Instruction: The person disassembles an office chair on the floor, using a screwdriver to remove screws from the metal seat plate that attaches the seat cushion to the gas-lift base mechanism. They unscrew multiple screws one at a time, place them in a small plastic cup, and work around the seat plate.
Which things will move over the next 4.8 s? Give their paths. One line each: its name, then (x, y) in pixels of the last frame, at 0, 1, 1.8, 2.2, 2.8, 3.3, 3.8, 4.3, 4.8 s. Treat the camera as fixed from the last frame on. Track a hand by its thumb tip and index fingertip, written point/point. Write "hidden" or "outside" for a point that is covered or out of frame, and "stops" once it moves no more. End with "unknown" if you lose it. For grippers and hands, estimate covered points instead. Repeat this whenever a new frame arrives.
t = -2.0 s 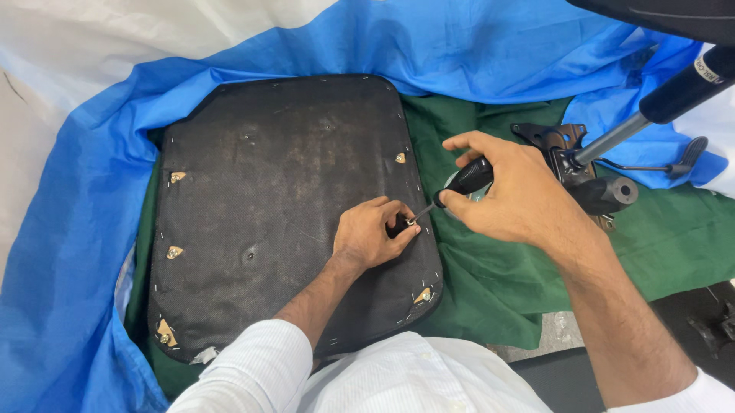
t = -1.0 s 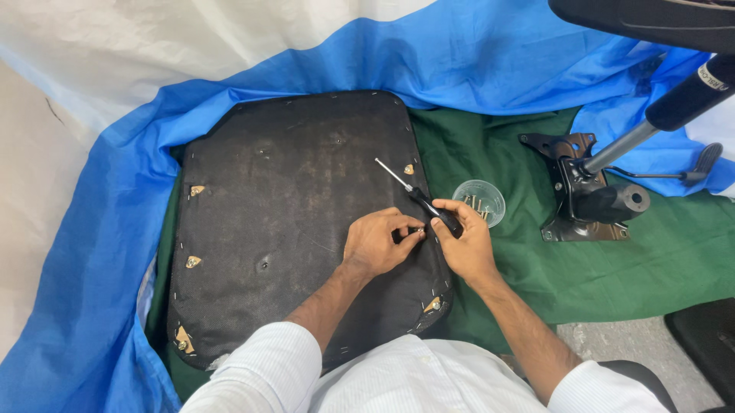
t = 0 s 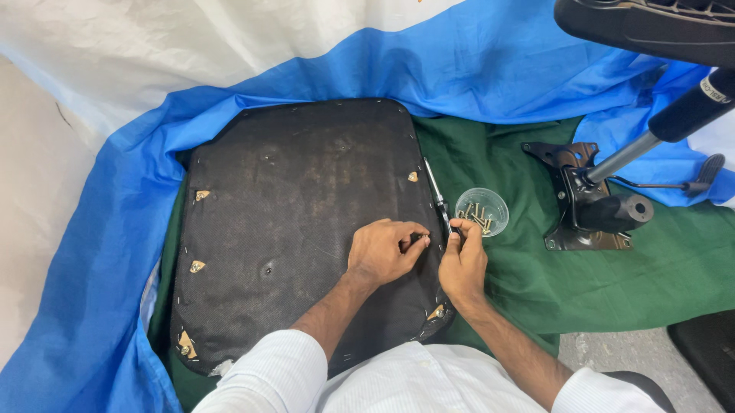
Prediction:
left hand: (427, 242)/(421, 239) (428, 250)/(426, 240) (430, 247)/(428, 239) (430, 250)/(420, 243) (424, 243)/(429, 214) (425, 243)/(417, 231) (424, 245)/(425, 225) (427, 246)/(424, 241) (426, 250)/(430, 235)

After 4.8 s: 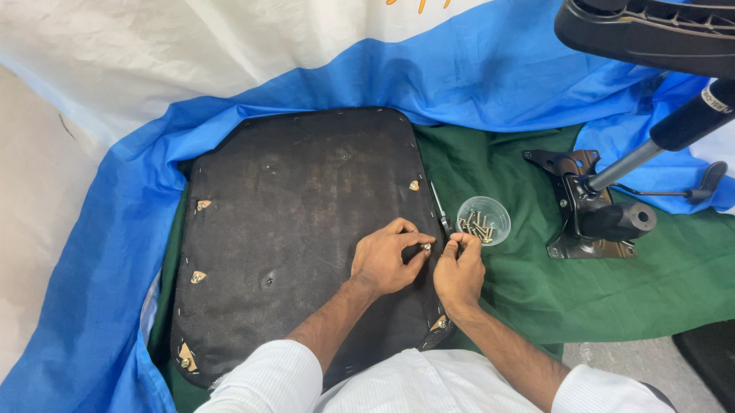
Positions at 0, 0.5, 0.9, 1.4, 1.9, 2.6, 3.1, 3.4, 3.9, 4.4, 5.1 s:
brass screw: (427, 247) (424, 245) (428, 245) (427, 244) (428, 246) (427, 247) (426, 247) (426, 247) (425, 247) (411, 241) (416, 221)
left hand: (426, 256)/(429, 241) (430, 254)/(422, 243) (432, 253)/(418, 244) (433, 250)/(417, 249) (428, 254)/(425, 248) (433, 250)/(419, 244) (432, 244)/(418, 251) (437, 247)/(413, 246) (425, 251)/(433, 244) (432, 243)/(420, 238) (424, 224)/(421, 210)

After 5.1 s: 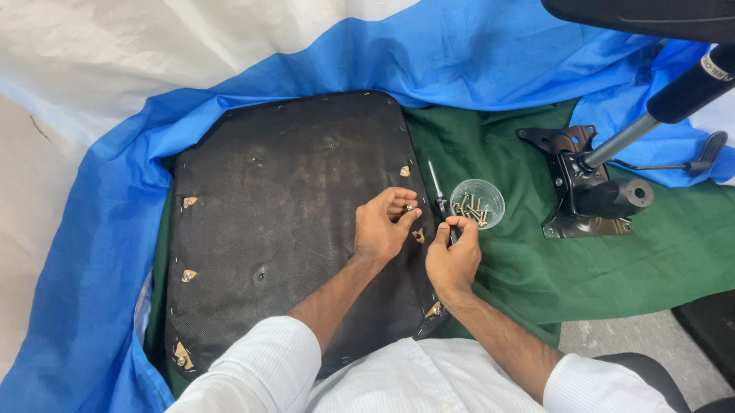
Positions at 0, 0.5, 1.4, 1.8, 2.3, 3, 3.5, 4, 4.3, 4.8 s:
black-handled screwdriver: (443, 206) (456, 201) (449, 149) (440, 142) (435, 138) (412, 120) (421, 124) (417, 118) (417, 126) (412, 124)
left hand: (418, 210)/(413, 196) (442, 201)/(445, 169) (401, 177)/(396, 168) (401, 177)/(397, 169) (401, 176)/(396, 169) (400, 176)/(387, 160) stops
right hand: (443, 224)/(450, 219) (452, 226)/(461, 222) (447, 147)/(468, 125) (437, 142)/(456, 117) (429, 139)/(447, 114) (395, 105)/(418, 87) (410, 104)/(414, 84) (416, 107)/(426, 72) (412, 98)/(422, 72) (411, 118)/(413, 74)

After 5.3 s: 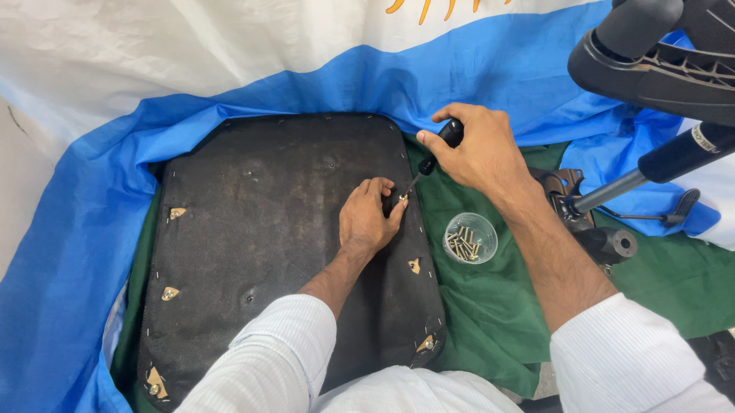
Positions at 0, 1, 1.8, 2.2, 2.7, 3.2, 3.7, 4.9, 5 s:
right hand: (426, 139)/(440, 117) (426, 140)/(438, 104) (432, 139)/(448, 130) (435, 140)/(437, 119) (440, 150)/(454, 121) (442, 155)/(462, 141) (437, 143)/(439, 121) (445, 142)/(442, 122) (453, 133)/(451, 119)

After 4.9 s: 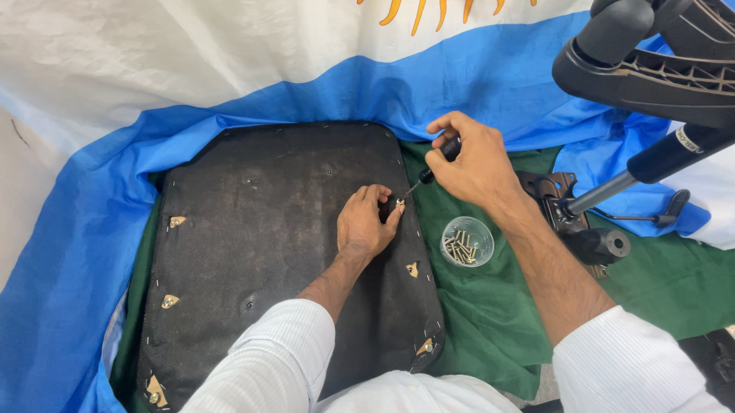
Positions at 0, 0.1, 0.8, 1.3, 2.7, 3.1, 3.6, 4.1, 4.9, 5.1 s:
black-handled screwdriver: (431, 172) (436, 172) (399, 245) (398, 250) (376, 270) stops
left hand: (400, 210)/(387, 196) (400, 209)/(387, 196) (400, 208)/(397, 202) (399, 211)/(397, 204) (398, 208)/(394, 212) (398, 208)/(393, 210) (396, 207)/(394, 203) (391, 200)/(390, 206) (395, 203)/(389, 222) (393, 202)/(387, 214)
right hand: (437, 150)/(434, 132) (445, 141)/(443, 128) (406, 225)/(415, 230) (387, 248)/(406, 234) (392, 233)/(404, 209) (388, 235)/(409, 206) (387, 236)/(404, 208) (388, 235)/(410, 207) (386, 235)/(404, 207) (388, 237)/(404, 213)

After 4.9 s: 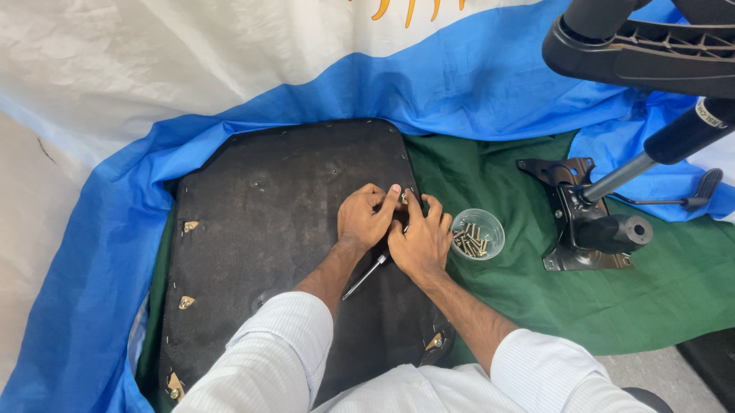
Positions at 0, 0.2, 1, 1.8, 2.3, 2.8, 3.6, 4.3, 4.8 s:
left hand: (399, 191)/(395, 211) (397, 190)/(393, 203) (404, 194)/(396, 187) (406, 196)/(394, 190) (408, 202)/(400, 198) (409, 201)/(402, 188) (408, 197)/(399, 205) (403, 194)/(399, 202) (408, 196)/(400, 192)

